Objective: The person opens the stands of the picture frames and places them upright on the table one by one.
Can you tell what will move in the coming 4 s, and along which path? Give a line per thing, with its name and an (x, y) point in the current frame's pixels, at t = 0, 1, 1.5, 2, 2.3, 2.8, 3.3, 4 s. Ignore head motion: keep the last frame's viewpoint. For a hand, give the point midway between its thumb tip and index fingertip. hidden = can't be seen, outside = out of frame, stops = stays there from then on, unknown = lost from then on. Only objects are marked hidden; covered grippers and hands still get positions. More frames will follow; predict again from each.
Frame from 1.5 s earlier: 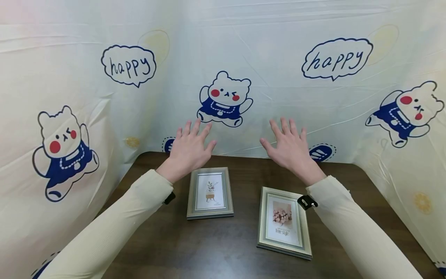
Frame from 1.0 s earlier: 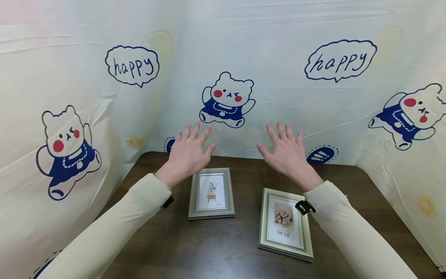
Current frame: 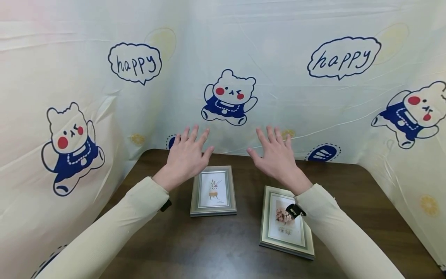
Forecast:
left hand: (204, 139) (205, 143) (205, 146) (202, 150) (199, 157) (196, 171) (191, 181) (191, 194)
right hand: (246, 139) (237, 145) (234, 149) (232, 154) (229, 161) (227, 167) (224, 174) (222, 178)

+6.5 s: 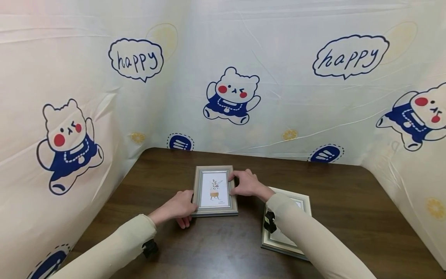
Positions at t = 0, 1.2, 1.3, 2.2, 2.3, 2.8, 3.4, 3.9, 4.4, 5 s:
left hand: (190, 206) (188, 206) (187, 208) (189, 204) (189, 204) (189, 201) (188, 197) stops

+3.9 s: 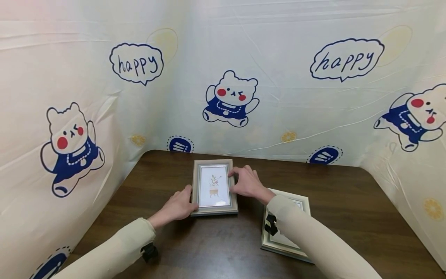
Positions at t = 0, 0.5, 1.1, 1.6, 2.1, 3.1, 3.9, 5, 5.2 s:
silver picture frame with potted plant print: (214, 186) (214, 186) (215, 184) (215, 183) (215, 181) (217, 180) (217, 178) stops
left hand: (188, 198) (188, 200) (190, 198) (189, 197) (188, 194) (189, 193) (189, 190) (192, 187) (193, 188)
right hand: (223, 183) (223, 183) (224, 181) (224, 179) (224, 178) (226, 177) stops

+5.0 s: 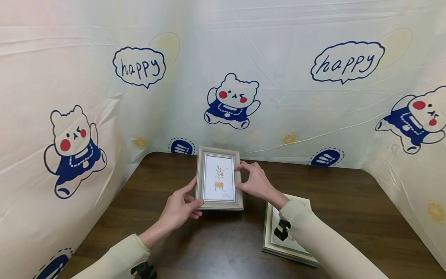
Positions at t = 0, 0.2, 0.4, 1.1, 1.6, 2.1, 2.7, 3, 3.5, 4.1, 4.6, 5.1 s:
left hand: (193, 189) (194, 190) (195, 189) (196, 189) (198, 189) (199, 190) (201, 191) (202, 191) (202, 191) stops

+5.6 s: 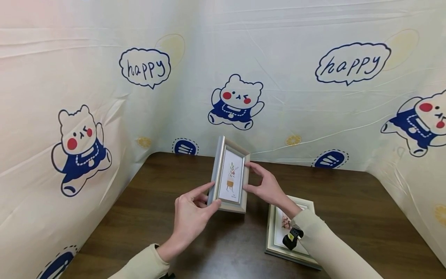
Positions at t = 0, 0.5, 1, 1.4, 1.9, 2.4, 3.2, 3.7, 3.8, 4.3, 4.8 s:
left hand: (212, 193) (211, 192) (208, 192) (207, 192) (210, 195) (212, 195) (214, 198) (217, 200) (217, 201) (220, 200) (224, 202)
right hand: (238, 176) (237, 175) (240, 174) (250, 163) (237, 153) (226, 146) (222, 147) (223, 147) stops

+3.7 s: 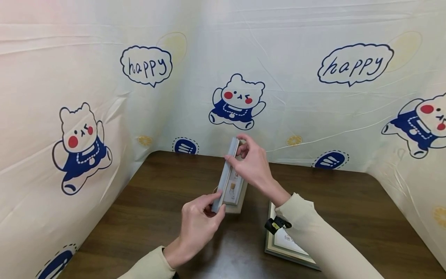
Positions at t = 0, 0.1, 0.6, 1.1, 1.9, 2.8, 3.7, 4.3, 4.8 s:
left hand: (217, 200) (218, 200) (221, 199) (224, 202) (229, 206) (231, 211) (234, 208) (234, 209) (216, 180)

